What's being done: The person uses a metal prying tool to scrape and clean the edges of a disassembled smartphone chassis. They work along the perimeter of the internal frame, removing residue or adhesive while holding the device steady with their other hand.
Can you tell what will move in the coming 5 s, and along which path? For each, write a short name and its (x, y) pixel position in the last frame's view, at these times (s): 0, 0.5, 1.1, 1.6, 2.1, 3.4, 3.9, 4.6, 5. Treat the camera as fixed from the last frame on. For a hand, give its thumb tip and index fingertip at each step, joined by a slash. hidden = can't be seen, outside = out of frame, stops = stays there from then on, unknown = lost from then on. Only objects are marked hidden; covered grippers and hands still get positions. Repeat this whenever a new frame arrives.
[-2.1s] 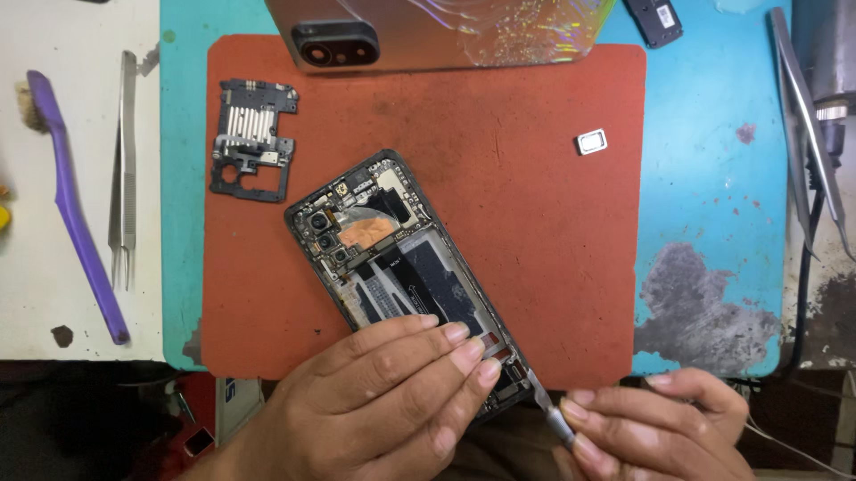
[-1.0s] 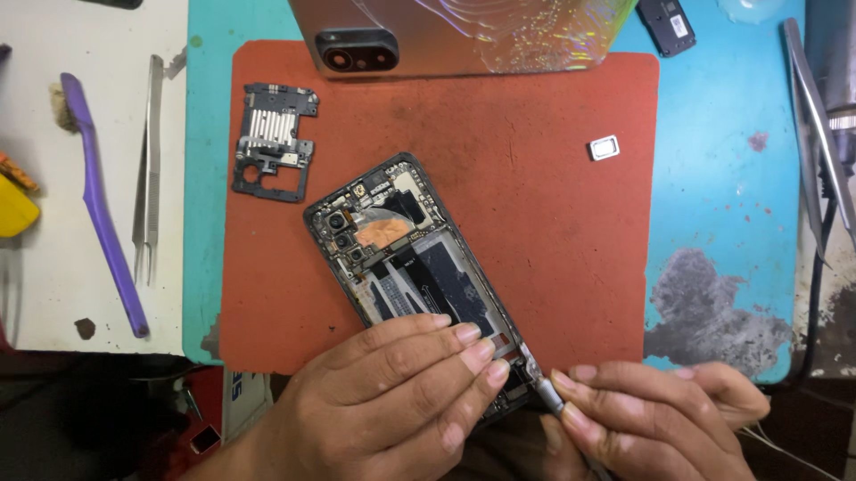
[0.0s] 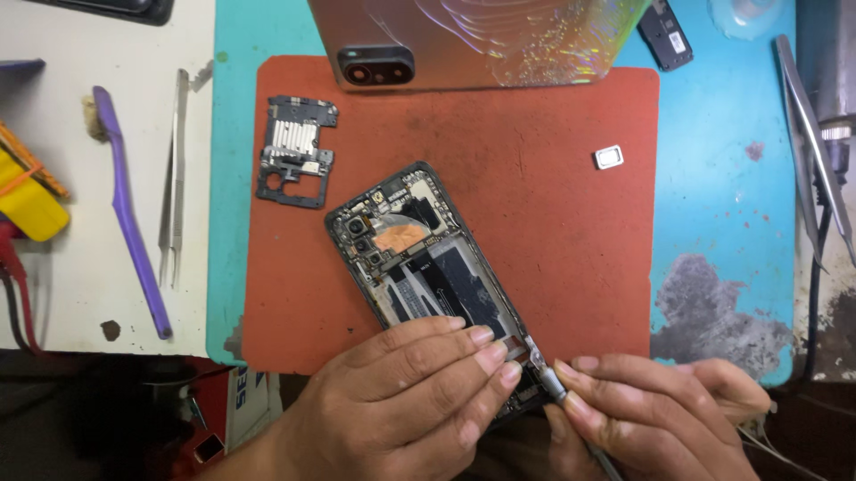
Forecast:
opened smartphone chassis: (433, 293) (430, 315) (426, 328) (419, 321) (419, 319) (427, 323) (421, 322) (433, 326) (430, 323)
metal scraping tool with blade: (566, 405) (547, 420) (538, 425) (530, 421) (535, 416) (545, 422) (544, 418) (548, 425) (537, 404)
left hand: (494, 401)/(502, 380) (470, 436)/(491, 397) (465, 437)/(490, 416) (460, 437)/(474, 425) (475, 436)/(488, 422) (463, 436)/(480, 417) stops
right hand: (539, 394)/(560, 388) (549, 416)/(561, 420) (523, 401)/(518, 407) (525, 396)/(546, 424) (519, 389)/(531, 403) (523, 406)/(527, 401) (541, 401)/(545, 404) (516, 388)/(525, 400) (523, 385)/(534, 390)

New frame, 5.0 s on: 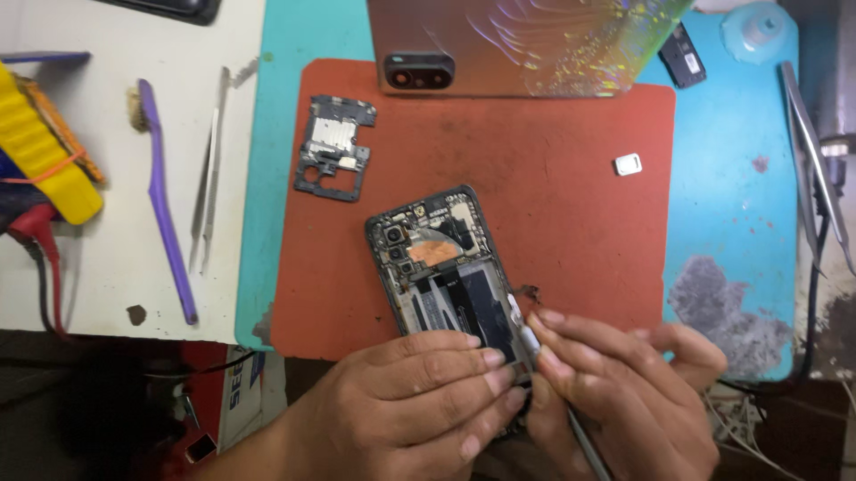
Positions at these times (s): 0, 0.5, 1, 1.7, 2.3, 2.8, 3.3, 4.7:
opened smartphone chassis: (455, 313) (452, 320) (446, 338) (443, 341) (456, 348) (449, 340) (438, 347) (450, 360)
metal scraping tool with blade: (556, 391) (558, 410) (545, 417) (545, 415) (553, 420) (550, 416) (538, 417) (547, 414)
left hand: (492, 422)/(508, 407) (487, 429)/(503, 411) (475, 441)/(496, 432) (477, 441)/(496, 430) (491, 447)/(506, 436) (475, 445)/(489, 432) (473, 450)/(484, 435) (483, 478)/(499, 440)
right hand: (542, 374)/(554, 378) (534, 374)/(541, 377) (553, 411)/(556, 423) (524, 394)/(536, 401) (534, 378)/(532, 387) (523, 389)/(540, 396) (517, 375)/(528, 380) (514, 359)/(530, 370)

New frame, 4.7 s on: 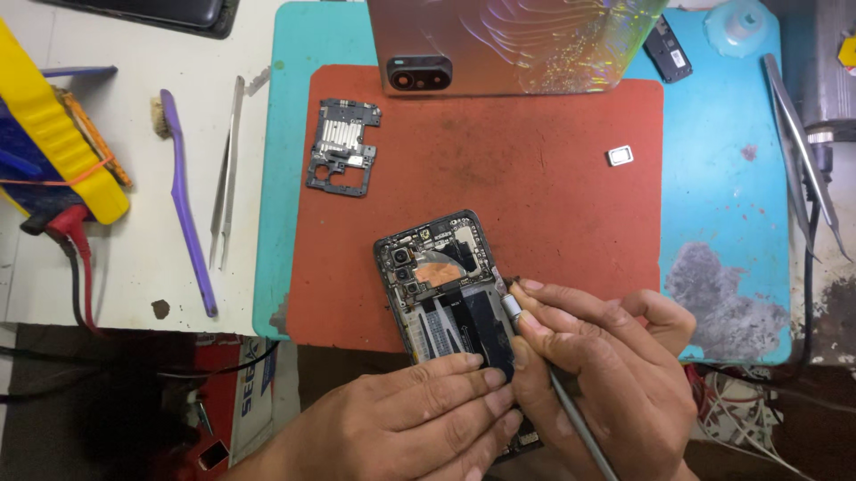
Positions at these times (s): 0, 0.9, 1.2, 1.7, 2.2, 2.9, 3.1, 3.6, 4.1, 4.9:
opened smartphone chassis: (460, 331) (456, 332) (459, 375) (461, 370) (466, 377) (453, 377) (443, 391) (391, 446) (372, 465) (364, 466)
metal scraping tool with blade: (552, 378) (550, 389) (547, 412) (537, 380) (542, 391) (605, 398) (633, 416) (596, 469) (563, 478) outside
left hand: (492, 439)/(506, 405) (469, 448)/(484, 415) (460, 469)/(492, 449) (460, 467)/(497, 433) (463, 471)/(504, 445) (425, 470)/(488, 454) outside outside outside outside
right hand: (520, 329)/(535, 337) (519, 343)/(532, 343) (526, 384)/(532, 388) (513, 350)/(523, 352) (504, 340)/(515, 339) (549, 346)/(563, 324) (570, 390)/(607, 341) (497, 432)/(524, 419) (496, 438)/(512, 452) (518, 476)/(516, 464)

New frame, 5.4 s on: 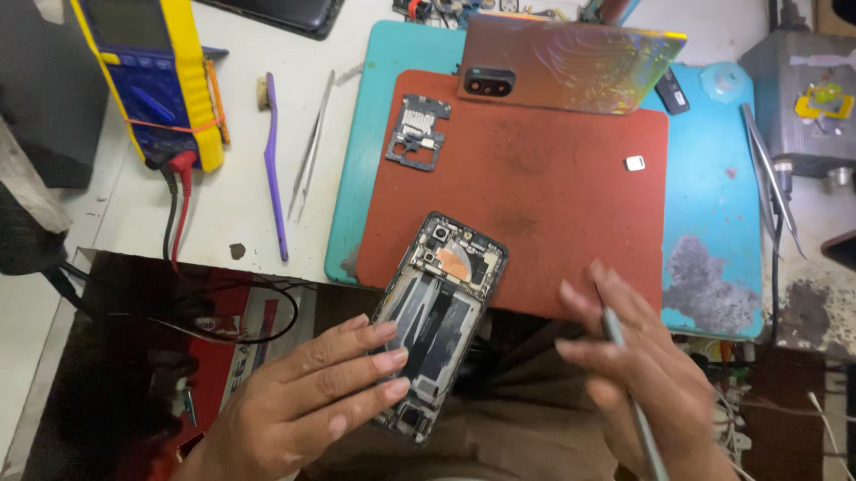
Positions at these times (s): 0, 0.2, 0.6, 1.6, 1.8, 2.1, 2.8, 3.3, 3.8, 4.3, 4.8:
opened smartphone chassis: (433, 323) (463, 303) (492, 279) (497, 277) (501, 282) (505, 269) (537, 242) stops
metal scraping tool with blade: (633, 394) (642, 381) (594, 363) (613, 363) (649, 360) (686, 388) (634, 386) (632, 366) (627, 346) (622, 331) (623, 330)
left hand: (360, 413)/(396, 384) (413, 378)/(439, 355) (468, 360)/(491, 336) (469, 355)/(490, 336) (470, 356)/(490, 338) (498, 338)/(512, 317) (552, 311)/(570, 271) (577, 333)/(571, 272) (566, 315)/(568, 271) (559, 308)/(567, 266) (563, 315)/(568, 271)
right hand: (582, 368)/(569, 342) (692, 451)/(595, 397) (541, 343)/(553, 302) (573, 361)/(575, 337) (627, 361)/(595, 370) (660, 391)/(676, 369) (641, 387)/(650, 366) (639, 375)/(635, 353) (608, 333)/(618, 330) (604, 313)/(615, 317) (603, 307)/(613, 311)

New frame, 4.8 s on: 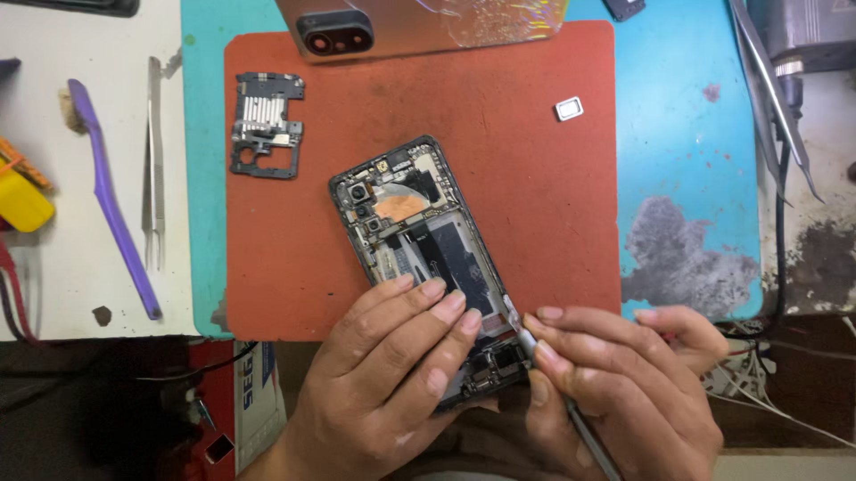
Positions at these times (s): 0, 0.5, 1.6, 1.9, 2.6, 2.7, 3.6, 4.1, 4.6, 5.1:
opened smartphone chassis: (431, 271) (434, 271) (412, 268) (421, 278) (423, 274) (435, 281) (408, 276) (420, 284) (419, 369) (416, 364)
metal scraping tool with blade: (562, 394) (562, 389) (539, 383) (544, 388) (546, 377) (558, 385) (533, 371) (541, 363) (528, 437) (500, 404)
left hand: (485, 371)/(479, 317) (489, 374)/(480, 321) (460, 366)/(459, 315) (467, 386)/(462, 328) (478, 380)/(472, 329) (481, 391)/(476, 332) (467, 384)/(454, 334) (488, 408)/(462, 343) (438, 457)/(454, 431) (428, 453)/(450, 424)
right hand: (536, 356)/(547, 367) (534, 356)/(547, 360) (508, 335)/(522, 341) (512, 326)/(525, 335) (497, 313)/(526, 331) (501, 307)/(524, 326) (474, 302)/(501, 306) (477, 281)/(499, 288) (493, 393)/(505, 397) (456, 353)/(473, 358)

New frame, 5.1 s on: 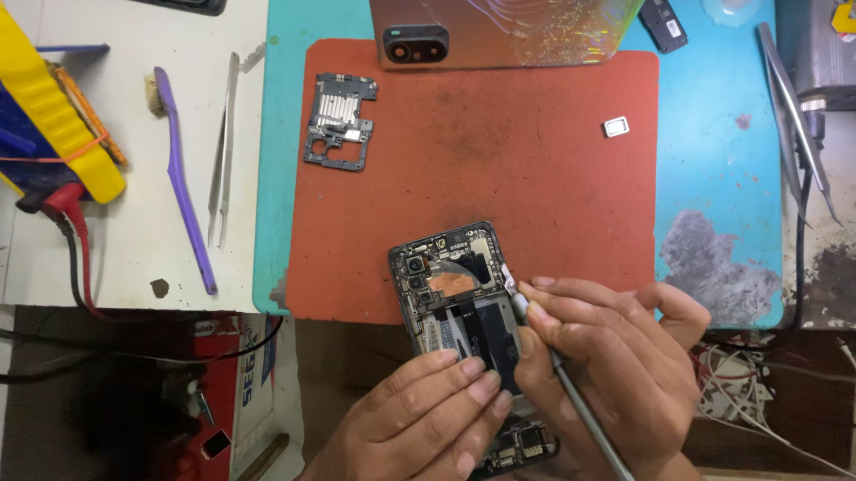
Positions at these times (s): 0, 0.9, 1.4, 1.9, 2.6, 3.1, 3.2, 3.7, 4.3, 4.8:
opened smartphone chassis: (472, 347) (420, 416) (408, 446) (344, 449) (433, 425) (439, 405) (440, 405) (444, 412) (412, 408) (390, 439)
metal scraping tool with blade: (563, 375) (605, 471) outside (587, 394) (638, 447) (564, 408) (559, 406) (554, 411) (577, 447) (594, 465)
left hand: (485, 425)/(501, 403) outside outside outside outside outside/(441, 473) outside/(443, 473) outside/(445, 478) outside outside
right hand: (522, 332)/(540, 335) (572, 439)/(559, 403) (683, 445)/(665, 391) (536, 444)/(555, 400) (604, 414)/(629, 392) (535, 385)/(556, 385) (537, 374)/(557, 379) (525, 363)/(549, 376) (527, 381)/(555, 401) (541, 384)/(564, 405)

